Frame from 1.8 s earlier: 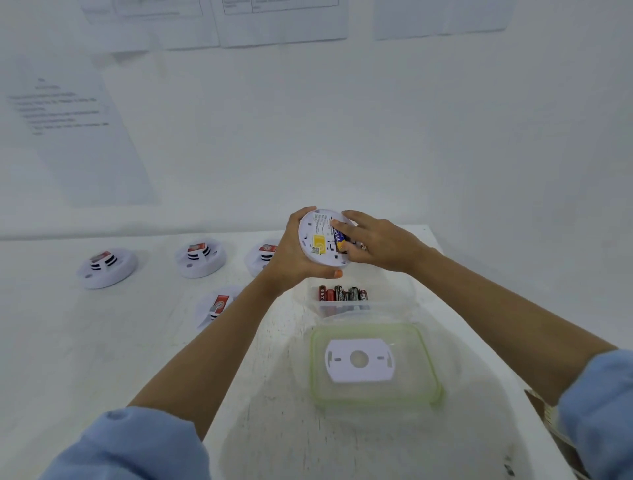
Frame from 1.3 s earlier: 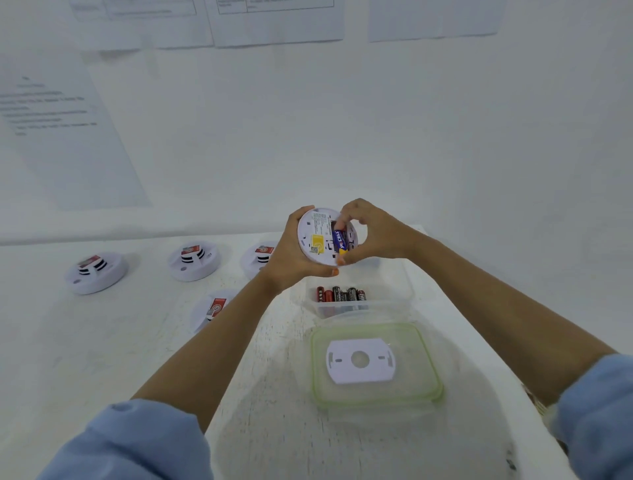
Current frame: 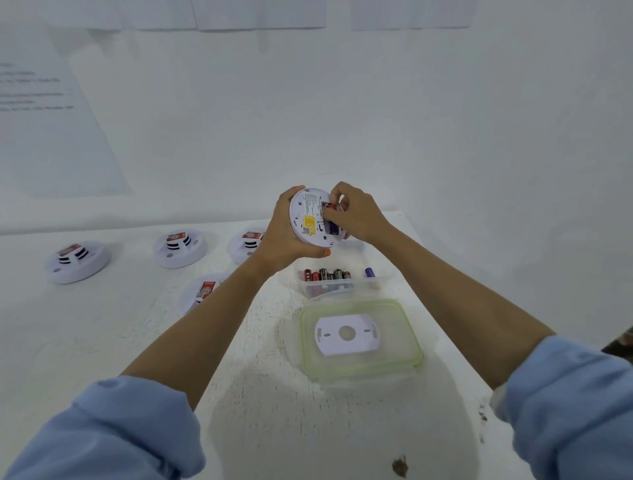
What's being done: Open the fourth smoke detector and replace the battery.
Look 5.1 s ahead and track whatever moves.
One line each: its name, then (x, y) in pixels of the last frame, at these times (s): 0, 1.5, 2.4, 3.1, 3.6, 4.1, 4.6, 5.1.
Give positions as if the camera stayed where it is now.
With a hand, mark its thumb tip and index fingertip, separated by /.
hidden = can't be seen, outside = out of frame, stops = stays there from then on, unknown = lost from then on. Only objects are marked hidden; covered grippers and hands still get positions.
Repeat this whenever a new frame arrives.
white round smoke detector: (318, 217) (295, 205) (293, 200) (308, 205) (297, 206) (294, 207) (302, 206) (305, 200)
red and blue AA battery: (333, 218) (363, 270) stops
blue and yellow AA battery: hidden (334, 234) (303, 193) (318, 202) (305, 203) (302, 205) (310, 203) (314, 199)
blue and yellow AA battery: hidden hidden hidden hidden hidden (337, 209) (320, 192) (322, 203)
left hand: (328, 253)/(306, 195) (308, 239)/(285, 189) (314, 233)/(284, 185) (322, 240)/(300, 185) (305, 240)/(287, 189) (302, 241)/(283, 192) (311, 240)/(291, 189) (320, 234)/(294, 183)
right hand: (325, 207)/(333, 204) (338, 236)/(338, 230) (311, 200)/(305, 192) (317, 214)/(312, 174) (340, 235)/(346, 229) (335, 205)/(333, 198) (323, 193)/(320, 175) (321, 194)/(313, 188)

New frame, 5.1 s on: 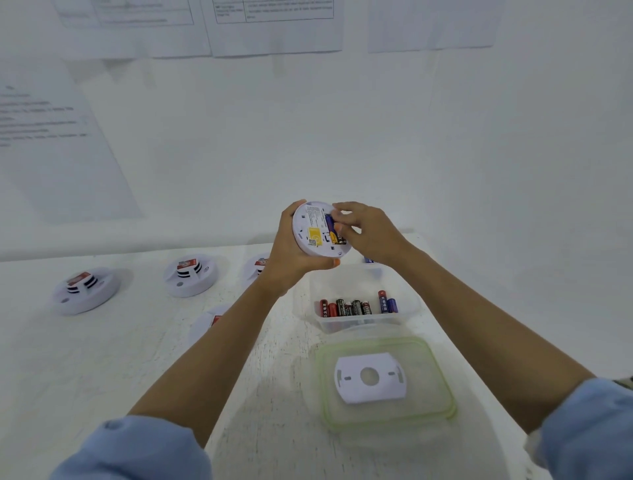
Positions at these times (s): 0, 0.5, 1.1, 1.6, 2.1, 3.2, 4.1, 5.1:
white round smoke detector: (321, 230) (315, 249) (309, 327) (307, 339) (307, 280) (300, 260) (206, 281) (84, 342)
white plastic mounting plate: (370, 377) (370, 377) (365, 376) (377, 357) (312, 279) (306, 258) hidden hidden
blue and yellow AA battery: (331, 229) (325, 248) (321, 326) (318, 336) (317, 279) hidden hidden hidden
blue and yellow AA battery: (339, 232) (335, 248) (331, 325) (329, 335) hidden hidden hidden hidden
left hand: (338, 266)/(310, 211) (328, 288)/(305, 229) (324, 387)/(293, 299) (323, 400)/(288, 307) (321, 327)/(297, 251) (315, 297)/(293, 237) (179, 292)/(166, 251) (74, 354)/(73, 312)
right hand: (338, 222)/(330, 215) (340, 246)/(333, 217) (376, 395)/(362, 355) (393, 385)/(376, 335) (318, 311)/(303, 259) (310, 276)/(298, 239) (207, 282)/(223, 248) (66, 366)/(114, 306)

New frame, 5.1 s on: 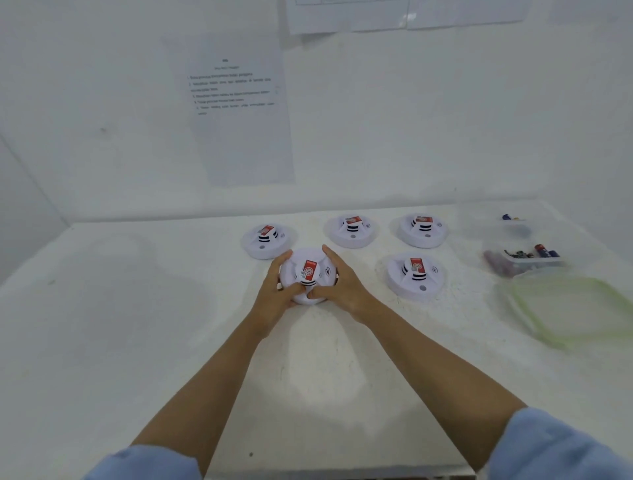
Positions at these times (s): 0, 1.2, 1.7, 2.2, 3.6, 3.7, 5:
right hand: (306, 291)/(322, 248) (312, 290)/(325, 252) (318, 287)/(314, 256) stops

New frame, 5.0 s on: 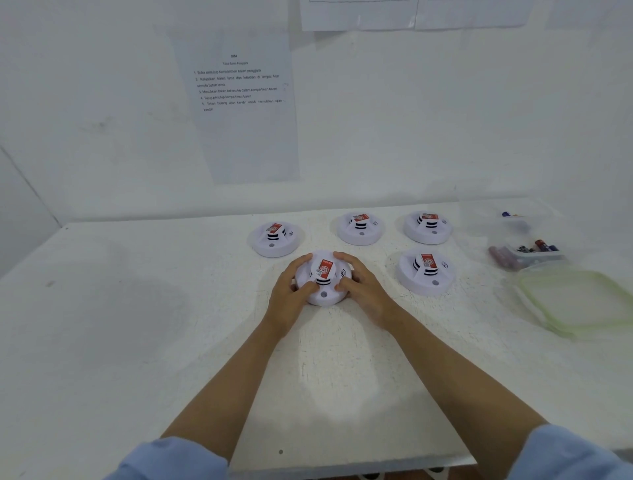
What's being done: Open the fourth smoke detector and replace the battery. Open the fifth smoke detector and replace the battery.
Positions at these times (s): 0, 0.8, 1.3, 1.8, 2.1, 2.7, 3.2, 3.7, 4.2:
white round smoke detector: (276, 239) (276, 239) (276, 239) (276, 239) (276, 239) (276, 239) (277, 235) (313, 217) (405, 222)
left hand: (316, 281)/(311, 256) (321, 281)/(312, 255) (320, 280)/(309, 255) (316, 280)/(307, 256) (315, 279)/(301, 253) (284, 244)/(276, 229) (288, 253)/(266, 221) (322, 240)/(310, 208) (425, 245)/(392, 217)
right hand: (335, 286)/(329, 256) (336, 285)/(330, 255) (337, 283)/(335, 254) (337, 280)/(337, 257) (337, 280)/(334, 259) (295, 249)/(304, 221) (284, 258)/(292, 224) (322, 243)/(326, 206) (417, 250)/(409, 210)

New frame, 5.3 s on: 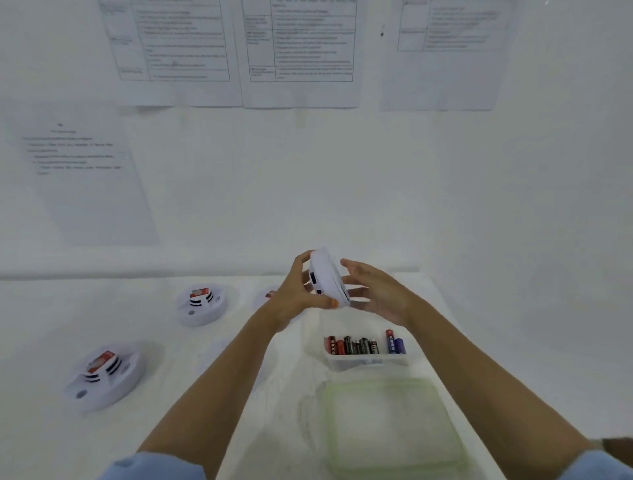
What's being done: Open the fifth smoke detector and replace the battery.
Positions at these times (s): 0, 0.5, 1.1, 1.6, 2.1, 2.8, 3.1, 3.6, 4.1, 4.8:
white round smoke detector: (327, 278) (348, 284) (342, 282) (341, 281) (340, 286) (341, 284) (342, 291) (347, 297) (348, 299) (308, 322)
white plastic mounting plate: (337, 276) (348, 281) (343, 279) (342, 280) (342, 285) (343, 284) (345, 289) (351, 293) (355, 294) (362, 386)
left hand: (338, 312)/(323, 259) (350, 326)/(334, 261) (352, 319)/(331, 259) (353, 319)/(336, 260) (346, 324)/(340, 264) (346, 323)/(336, 262) (349, 329)/(338, 267) (358, 334)/(344, 273) (364, 335)/(348, 274) (324, 367)/(298, 294)
right hand: (346, 268)/(336, 264) (352, 286)/(354, 270) (348, 288)/(356, 261) (345, 301)/(338, 259) (345, 308)/(337, 268) (350, 303)/(332, 263) (351, 313)/(337, 269) (360, 320)/(344, 275) (364, 322)/(343, 275) (381, 416)/(351, 368)

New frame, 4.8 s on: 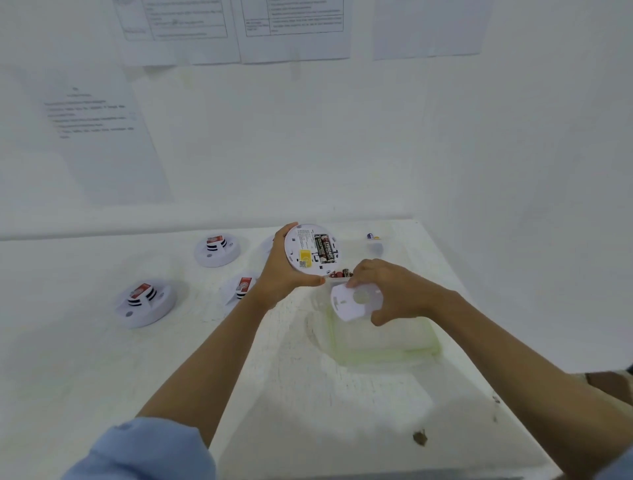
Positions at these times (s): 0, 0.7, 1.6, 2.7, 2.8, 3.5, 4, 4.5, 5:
white round smoke detector: (311, 250) (329, 245) (330, 230) (329, 224) (330, 225) (336, 228) (338, 232) stops
white plastic mounting plate: (357, 299) (363, 324) stops
black AA battery: (319, 248) (339, 244) (340, 227) (371, 239) (376, 257) (375, 270) stops
black AA battery: (328, 247) (347, 246) (347, 229) (343, 223) (345, 223) (350, 226) (351, 229) (352, 234) (353, 237)
left hand: (325, 285)/(301, 229) (336, 282)/(318, 224) (338, 260)/(322, 211) (339, 255)/(322, 206) (340, 255)/(323, 206) (344, 260)/(330, 209) (344, 263)/(332, 211) stops
right hand: (372, 318)/(348, 286) (334, 255)/(326, 235) (341, 237)/(333, 221) (370, 263)/(367, 235) (380, 278)/(374, 253) (343, 228)/(349, 218) (344, 237)/(353, 222) (342, 232)/(351, 223) (346, 229)/(354, 223)

